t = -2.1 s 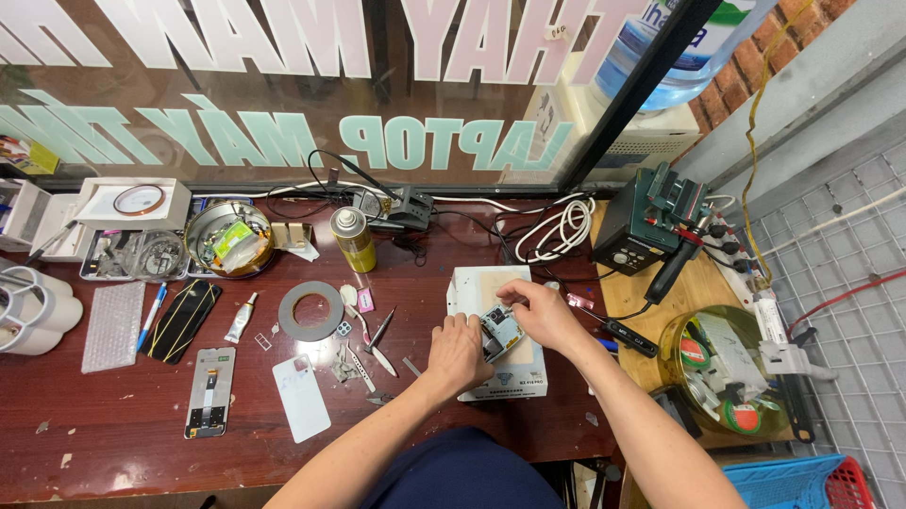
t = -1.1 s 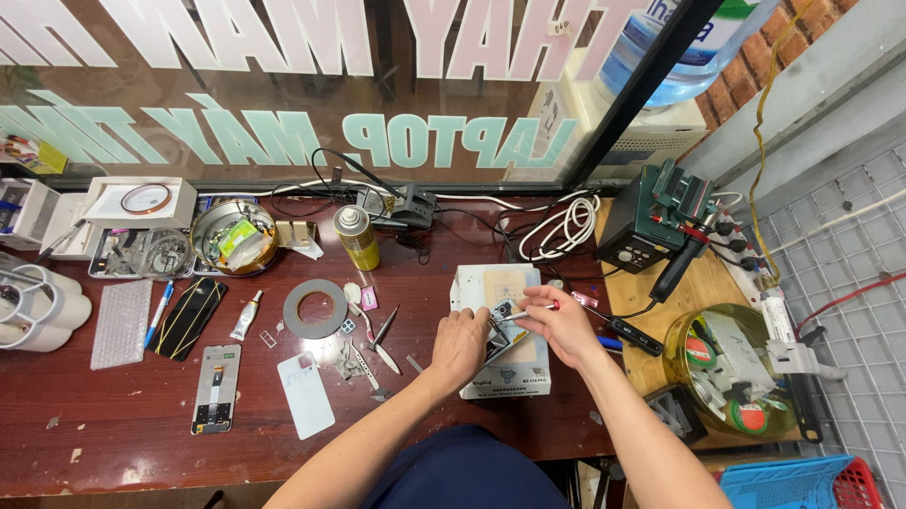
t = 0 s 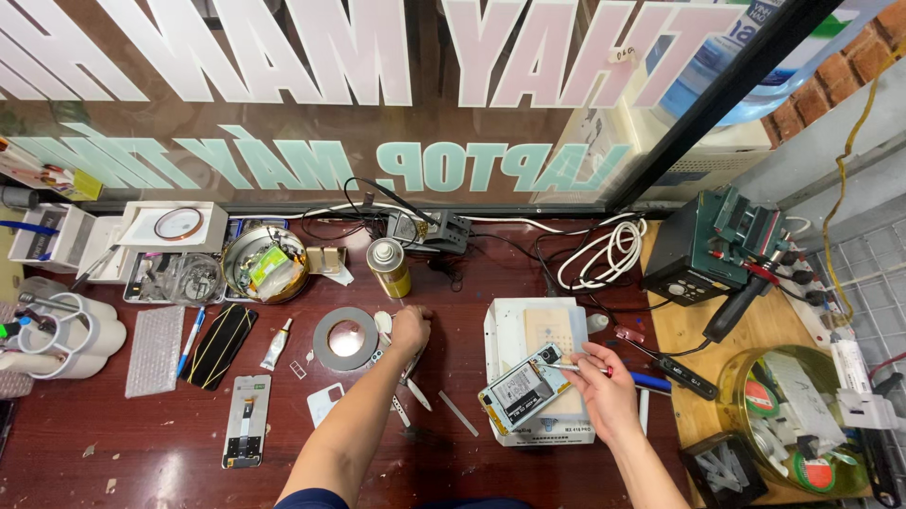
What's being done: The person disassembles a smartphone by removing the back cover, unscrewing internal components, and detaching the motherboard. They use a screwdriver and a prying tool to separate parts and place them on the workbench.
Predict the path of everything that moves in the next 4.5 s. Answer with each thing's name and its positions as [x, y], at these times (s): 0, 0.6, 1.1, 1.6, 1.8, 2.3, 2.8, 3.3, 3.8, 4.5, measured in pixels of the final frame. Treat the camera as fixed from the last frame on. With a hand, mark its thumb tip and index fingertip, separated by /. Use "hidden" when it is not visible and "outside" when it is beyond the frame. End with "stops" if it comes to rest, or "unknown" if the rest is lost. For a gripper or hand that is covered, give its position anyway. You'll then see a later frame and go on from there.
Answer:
small silver screwdriver with red cap: [579, 369] [600, 383] [605, 374] [610, 364] [612, 359] [608, 345] [578, 355] [580, 355] [593, 363] hidden
left hand: [428, 318]/[431, 311] [498, 384]/[503, 378] [497, 355]/[537, 373] [499, 356]/[547, 373] [497, 358]/[544, 380] [496, 360]/[537, 380] [496, 362]/[533, 381] [496, 363]/[534, 382] [494, 364]/[533, 383] [521, 381]/[530, 354]
right hand: [584, 361]/[583, 346] [605, 358]/[601, 333] [585, 339]/[570, 347] [576, 345]/[578, 321] [615, 324]/[607, 314] [610, 338]/[623, 320] [578, 350]/[586, 331] [575, 352]/[577, 332] [599, 342]/[596, 326] [524, 371]/[549, 311]

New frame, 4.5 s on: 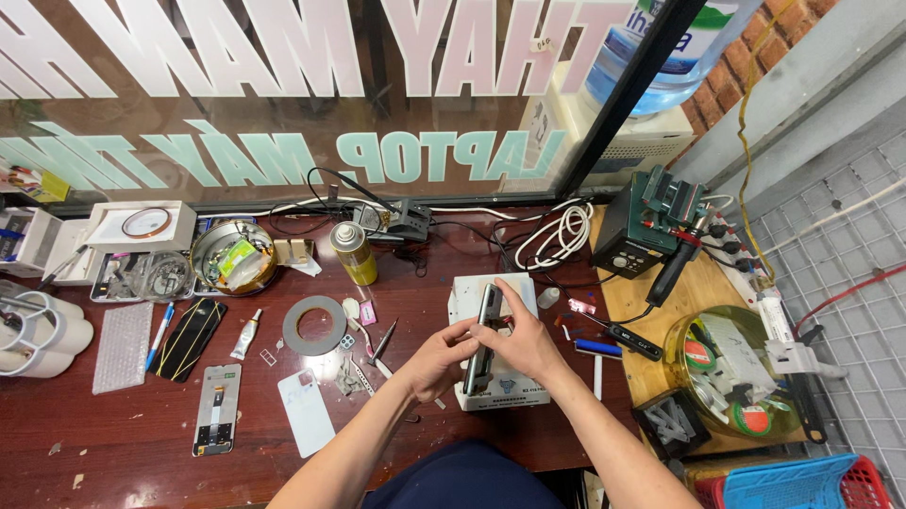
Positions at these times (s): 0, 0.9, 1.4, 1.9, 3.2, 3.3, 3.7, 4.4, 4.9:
opened smartphone body with battery: [478, 341] [472, 345] [464, 347] [464, 336] [476, 373] stops
light blue phone midframe: [483, 339] [483, 342] [475, 342] [467, 333] [476, 373] stops
left hand: [475, 342]/[487, 321] [474, 344]/[488, 324] [465, 338]/[485, 332] [448, 321]/[483, 331] [462, 349]/[496, 367] stops
right hand: [476, 330]/[499, 278] [478, 332]/[492, 286] [469, 331]/[489, 287] [472, 324]/[495, 278] [523, 308]/[520, 300] [522, 308]/[519, 300] [522, 308]/[517, 301] [510, 310]/[506, 307] [494, 319]/[498, 306]

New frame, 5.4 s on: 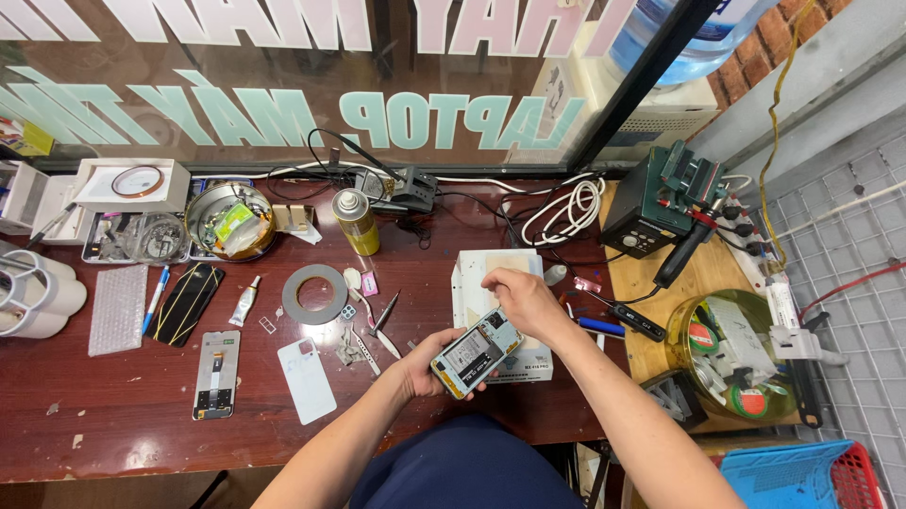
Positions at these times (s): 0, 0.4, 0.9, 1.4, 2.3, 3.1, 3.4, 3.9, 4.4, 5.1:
opened smartphone body with battery: [476, 353] [478, 353] [481, 352] [480, 354] [477, 358] [476, 336] [483, 324] [485, 323] [499, 318] [498, 320]
light blue phone midframe: [476, 353] [478, 353] [481, 352] [480, 354] [477, 358] [489, 331] [511, 329] [569, 312] [588, 324] [553, 328]
small silver screwdriver with red cap: [497, 297] [498, 295] [506, 291] [520, 284] hidden hidden hidden hidden hidden hidden
left hand: [465, 329]/[497, 350] [466, 328]/[499, 349] [467, 328]/[499, 349] [466, 328]/[500, 348] [466, 330]/[498, 351] [487, 316]/[500, 325] [487, 315]/[500, 322] [480, 330]/[494, 319] [495, 327]/[494, 304] [520, 345]/[526, 335]
right hand: [498, 292]/[481, 285] [505, 289]/[492, 283] [505, 287]/[493, 276] [525, 267]/[516, 256] [500, 305]/[489, 292] [499, 288]/[503, 280] [505, 289]/[501, 285] [587, 266]/[558, 254] [622, 286]/[592, 268] [595, 288]/[538, 254]

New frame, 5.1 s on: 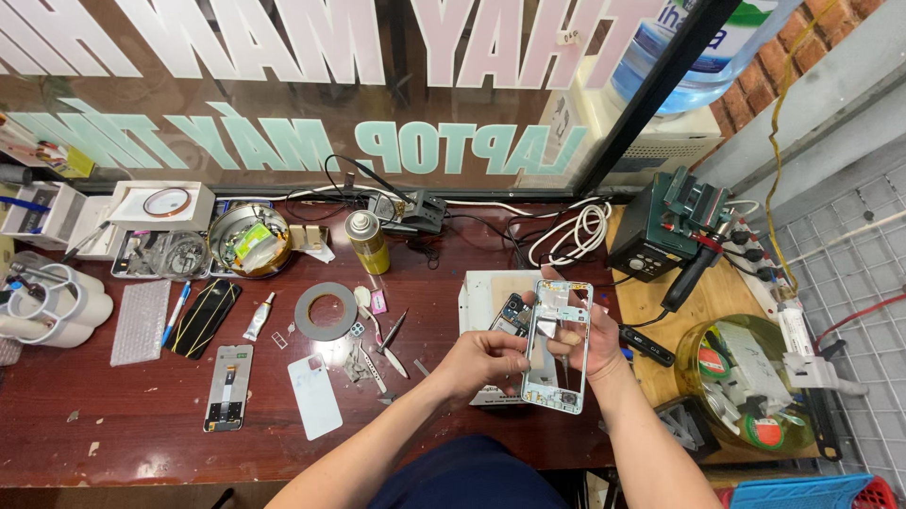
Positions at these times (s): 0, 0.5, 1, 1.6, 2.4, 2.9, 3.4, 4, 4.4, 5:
opened smartphone body with battery: [507, 328] [507, 328] [507, 328] [507, 328] [507, 328] [507, 328] [505, 342] [507, 340] [508, 332] [527, 304]
light blue phone midframe: [558, 345] [528, 336] [410, 287] [420, 305] [329, 309] stops
small silver screwdriver with red cap: hidden hidden [546, 344] [528, 339] [374, 295] [316, 328] [268, 355] [270, 380] stops
left hand: [526, 362]/[532, 352] [499, 353]/[504, 342] [390, 298]/[391, 289] [401, 312]/[402, 306] [358, 313]/[364, 302] [299, 332]/[301, 332] [281, 357]/[270, 356] [484, 349]/[481, 347] [491, 341]/[485, 344] [508, 332]/[518, 318]
right hand: [599, 306]/[544, 273] [580, 291]/[523, 269] [562, 313]/[549, 301] [561, 320]/[546, 311] [424, 301]/[419, 293] [391, 345]/[390, 340] [527, 310]/[527, 300] [533, 348]/[529, 343] [531, 344]/[527, 337] [545, 322]/[531, 314]

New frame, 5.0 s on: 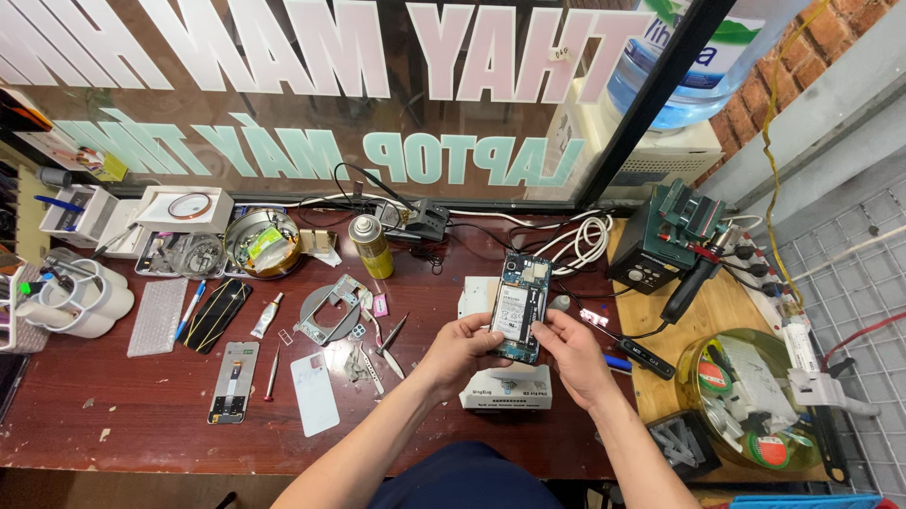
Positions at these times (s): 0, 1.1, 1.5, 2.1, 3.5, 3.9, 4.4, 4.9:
opened smartphone body with battery: [518, 307] [505, 319] [495, 329] [500, 341] [505, 350] [503, 343] [507, 350] [499, 344]
left hand: [498, 334]/[510, 321] [487, 328]/[496, 314] [490, 309]/[494, 303] [488, 313]/[500, 313] [491, 315]/[504, 316] [490, 319]/[504, 313] [491, 322]/[502, 319] [496, 348]/[505, 333]
right hand: [535, 325]/[523, 317] [522, 325]/[513, 317] [513, 339]/[507, 330] [525, 320]/[518, 310] [526, 308]/[519, 308] [523, 311]/[518, 310] [523, 310]/[516, 306] [523, 323]/[515, 315]

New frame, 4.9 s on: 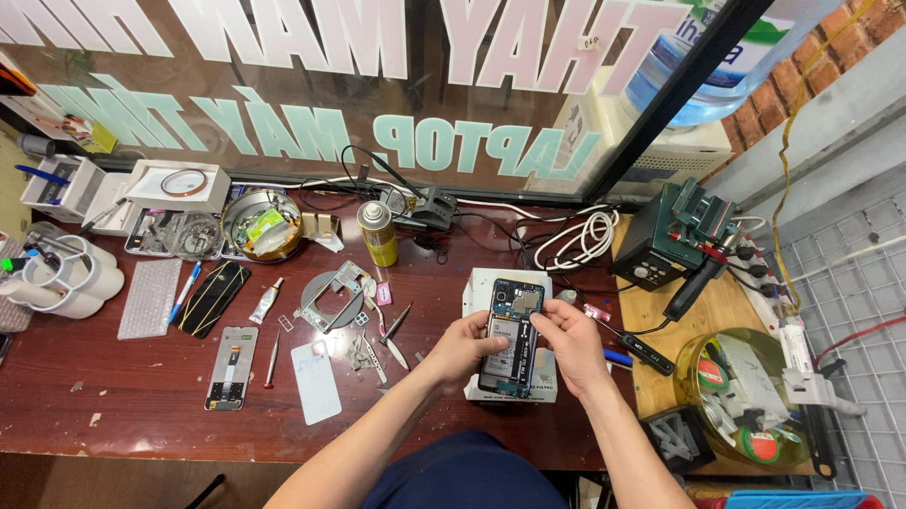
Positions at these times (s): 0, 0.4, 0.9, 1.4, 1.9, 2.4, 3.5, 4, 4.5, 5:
dark metal tweezers: [398, 322] [398, 322] [398, 322] [398, 322] [398, 322] [398, 322] [448, 342] [485, 346] [546, 363] [566, 361]
left hand: [506, 340]/[515, 326] [505, 341]/[514, 326] [507, 342]/[516, 327] [505, 342]/[514, 328] [502, 344]/[506, 333] [497, 352]/[490, 343] [453, 339]/[453, 344] [442, 316]/[442, 322] [413, 291]/[411, 286] [421, 289]/[419, 289]
right hand: [535, 316]/[526, 308] [534, 317]/[526, 305] [536, 319]/[528, 306] [535, 319]/[528, 307] [544, 317]/[538, 307] [538, 336]/[551, 315] [442, 353]/[451, 326] [499, 352]/[497, 348] [569, 373]/[562, 367] [600, 366]/[585, 366]

